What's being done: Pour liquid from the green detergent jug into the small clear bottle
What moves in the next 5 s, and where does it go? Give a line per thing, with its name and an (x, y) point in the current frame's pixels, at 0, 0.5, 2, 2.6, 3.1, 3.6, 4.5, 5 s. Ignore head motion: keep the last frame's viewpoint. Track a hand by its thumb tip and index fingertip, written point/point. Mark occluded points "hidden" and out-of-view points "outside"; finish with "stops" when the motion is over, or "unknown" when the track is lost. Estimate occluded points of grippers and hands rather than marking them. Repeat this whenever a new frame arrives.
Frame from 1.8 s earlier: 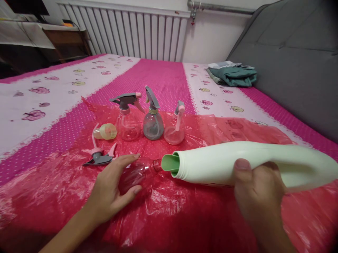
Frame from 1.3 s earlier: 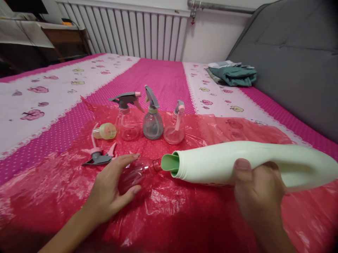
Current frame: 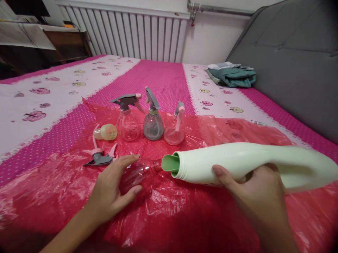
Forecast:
pale green detergent jug: (255, 163) (259, 165) (264, 166) stops
right hand: (213, 163)/(230, 168) (214, 167)/(228, 168) (218, 176)/(239, 143) (218, 177)/(239, 144) (218, 177)/(239, 145) (217, 179)/(238, 145) (219, 177)/(240, 146) (220, 177)/(239, 145)

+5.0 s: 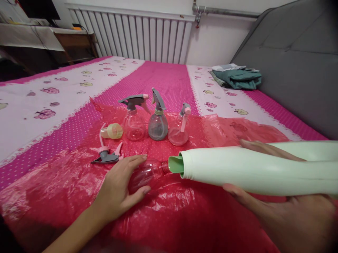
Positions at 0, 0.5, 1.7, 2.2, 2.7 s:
pale green detergent jug: (274, 168) (271, 164) (307, 158) (285, 150) (262, 141)
small clear bottle without spray head: (146, 174) (146, 174) (140, 173) (140, 170) (145, 167)
left hand: (144, 181)/(146, 160) (144, 181)/(145, 160) (141, 181)/(139, 156) (143, 179)/(141, 156) (145, 178)/(145, 153)
right hand: (226, 177)/(246, 146) (226, 172)/(241, 144) outside unknown

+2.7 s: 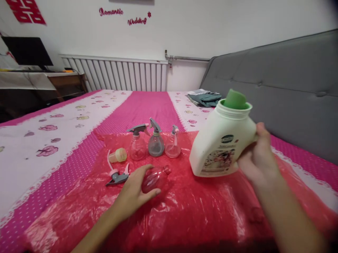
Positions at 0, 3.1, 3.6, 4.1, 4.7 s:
pale green detergent jug: (223, 143) hidden (218, 151) (221, 150) (225, 149)
small clear bottle without spray head: (154, 179) (172, 166) (167, 164) (170, 165) (172, 168)
left hand: (156, 187)/(152, 167) (172, 155)/(170, 156) (170, 153)/(169, 156) (171, 154)/(170, 156) (173, 156)/(172, 156)

